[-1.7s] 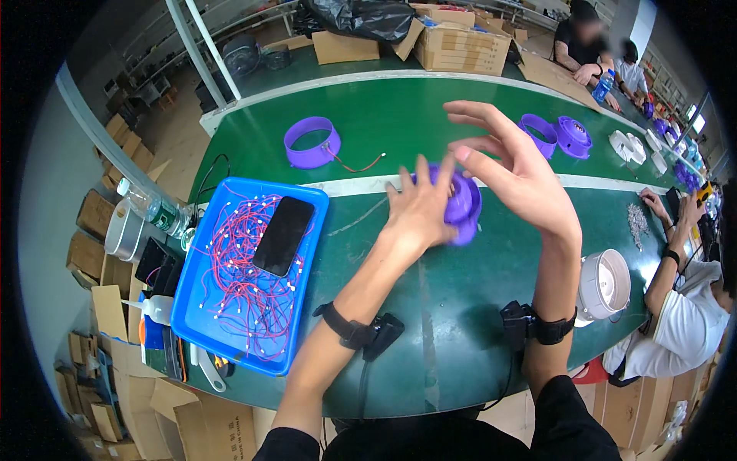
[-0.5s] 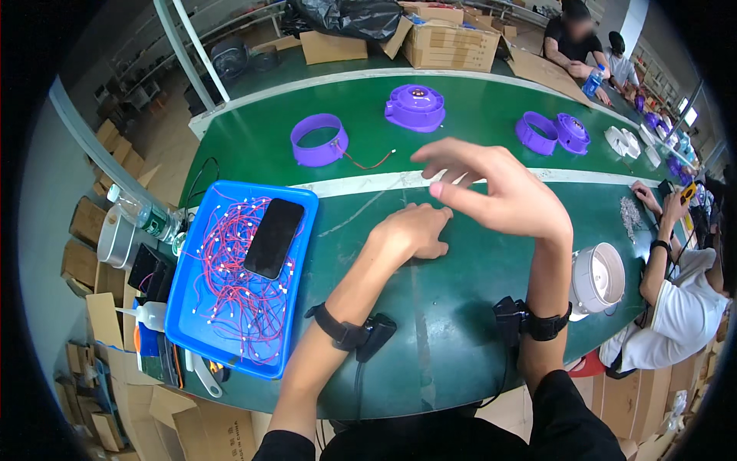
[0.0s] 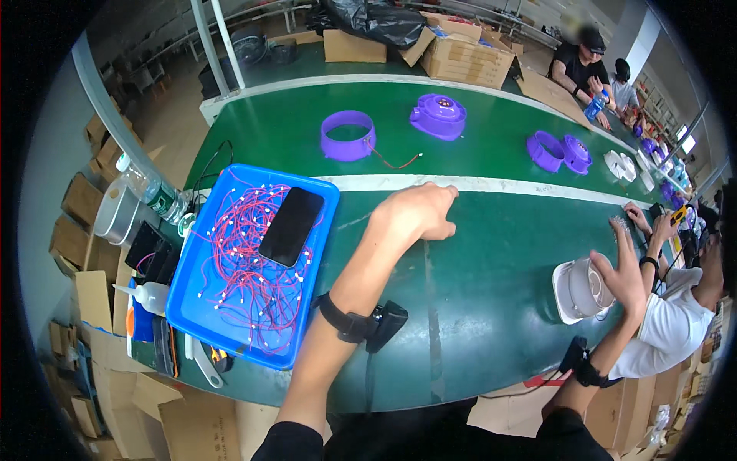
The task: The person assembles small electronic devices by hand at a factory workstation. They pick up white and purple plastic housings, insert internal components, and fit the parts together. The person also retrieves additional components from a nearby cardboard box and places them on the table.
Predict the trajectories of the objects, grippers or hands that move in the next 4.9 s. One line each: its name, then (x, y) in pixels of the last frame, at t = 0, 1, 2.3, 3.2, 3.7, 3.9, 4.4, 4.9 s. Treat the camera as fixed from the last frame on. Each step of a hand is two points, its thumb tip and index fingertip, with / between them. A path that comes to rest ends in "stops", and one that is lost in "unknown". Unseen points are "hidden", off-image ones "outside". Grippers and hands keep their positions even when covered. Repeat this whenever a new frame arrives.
white plastic ring with red wire: (590, 286) (487, 242) (515, 156) (524, 125) (491, 82) (493, 83) (502, 90) (493, 88)
white fan base: (570, 297) (457, 286) (491, 266) stops
left hand: (448, 231)/(448, 196) (439, 210)/(436, 164) (483, 130)/(475, 94) (505, 206)/(452, 36) (428, 75)/(381, 58) (424, 72)/(385, 59) (461, 100)/(395, 52) (454, 99)/(391, 51)
right hand: (597, 256)/(613, 221) (505, 279)/(485, 185) (476, 218)/(496, 95) (558, 114)/(497, 98) (487, 143)/(492, 86) (486, 144)/(494, 86) (489, 138)/(494, 91) (494, 138)/(493, 97)

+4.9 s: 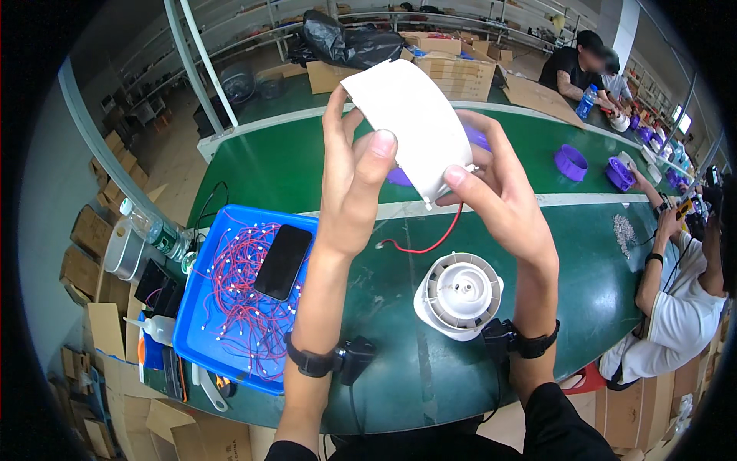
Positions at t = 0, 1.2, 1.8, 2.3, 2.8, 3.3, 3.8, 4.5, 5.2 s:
white plastic ring with red wire: (409, 127) (428, 136) (429, 137) (423, 134) (422, 133) (407, 126) (412, 127) (418, 138) (447, 178)
left hand: (394, 137)/(347, 90) (444, 173)/(353, 81) (445, 180)/(353, 78) (434, 174)/(349, 78) (428, 167)/(346, 79) (389, 136)/(344, 91) (419, 156)/(337, 85) (402, 139)/(360, 94) (403, 131)/(423, 129)
right hand: (446, 167)/(454, 119) (458, 180)/(457, 114) (460, 182)/(457, 112) (453, 182)/(456, 113) (451, 179)/(457, 112) (466, 138)/(464, 109) (478, 159)/(460, 112) (467, 140)/(451, 118) (466, 198)/(458, 106)

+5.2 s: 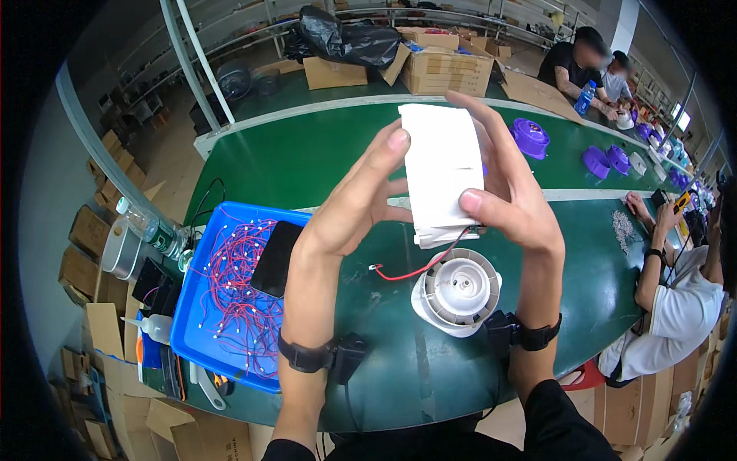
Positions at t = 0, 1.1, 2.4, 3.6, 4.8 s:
white plastic ring with red wire: (442, 173) (448, 162) (416, 162) (463, 176) (386, 142)
white fan base: (457, 292) (457, 292) (457, 292) (457, 292) (449, 188)
left hand: (396, 125)/(418, 123) (439, 168)/(405, 118) (390, 135)/(403, 124) (417, 246)/(413, 197) (478, 299)/(505, 266)
right hand: (462, 193)/(454, 100) (463, 143)/(457, 105) (428, 229)/(449, 94) (458, 189)/(475, 155) (479, 177)/(468, 153)

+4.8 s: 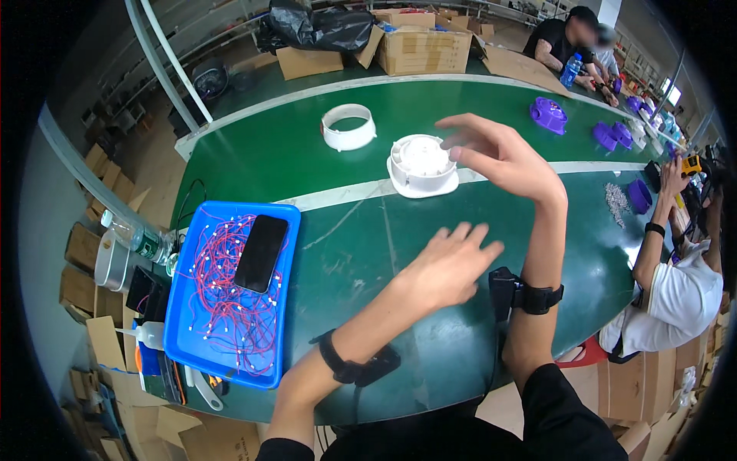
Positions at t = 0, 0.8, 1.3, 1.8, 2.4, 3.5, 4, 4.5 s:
white fan base: (421, 166) (462, 131) stops
left hand: (466, 281)/(492, 245) (439, 290)/(456, 257) (436, 290)/(457, 256) (438, 286)/(459, 250) (420, 339)/(427, 300) (355, 404)/(360, 376) (365, 387)/(367, 352) (446, 359)/(425, 345)
right hand: (454, 153)/(441, 128) (428, 189)/(426, 172) (430, 189)/(428, 182) (427, 193)/(431, 191) (458, 261)/(465, 264) (523, 332)/(517, 307) (521, 315)/(511, 297) (501, 302)/(490, 286)

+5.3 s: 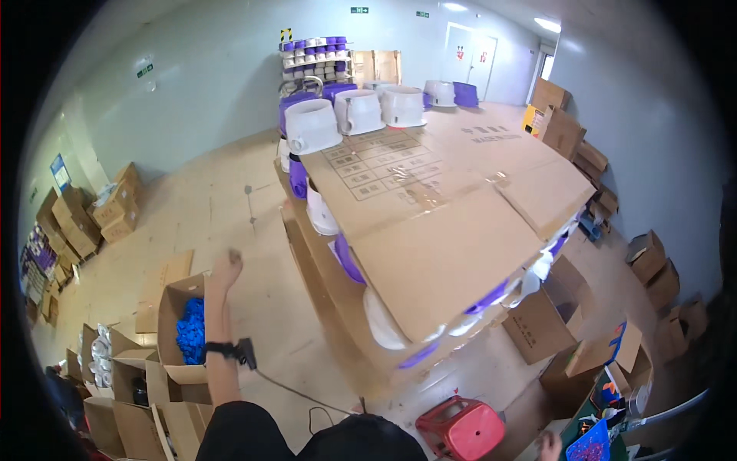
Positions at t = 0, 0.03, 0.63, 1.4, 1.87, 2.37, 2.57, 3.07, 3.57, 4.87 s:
white housing with ring and base: (312, 126) (312, 126) (306, 128) (302, 136) (296, 133) (384, 212) (443, 268) (571, 402) outside outside
white housing with ring and base: (358, 112) (358, 112) (358, 112) (351, 118) (355, 122) (541, 187) (584, 393) outside outside hidden
left hand: (222, 274)/(222, 264) (229, 249)/(228, 242) (306, 128)/(312, 102) (300, 145)/(309, 120) (298, 142)/(309, 109) (275, 130)/(289, 119) unknown
right hand: (532, 438)/(530, 435) (543, 427)/(542, 423) (453, 129)/(448, 120) (348, 117)/(344, 108) (352, 130)/(349, 120) (545, 259)/(549, 253) (562, 424)/(573, 423) outside outside (474, 435)/(477, 427)

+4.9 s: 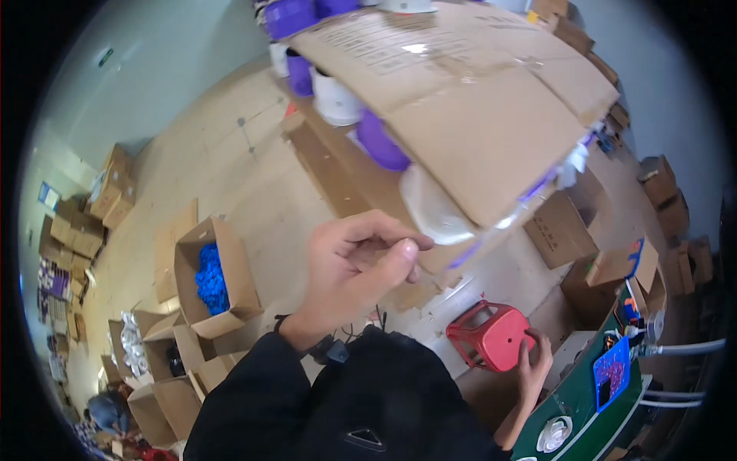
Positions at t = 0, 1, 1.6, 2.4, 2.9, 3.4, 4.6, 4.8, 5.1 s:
white plastic ring with red wire: outside outside outside outside (634, 361) outside (576, 453) stops
white fan base: (408, 6) (408, 6) (401, 7) outside (608, 354) (567, 459) outside stops
purple housing with ring and base: (289, 16) (289, 16) (292, 20) hidden hidden (614, 294) (567, 374) (578, 383) (582, 411)
left hand: (408, 246)/(422, 242) outside (306, 26)/(300, 4) unknown
right hand: (527, 342)/(529, 333) (586, 88)/(582, 86) outside (413, 9)/(417, 2) (606, 365)/(610, 373) (566, 460)/outside outside outside outside

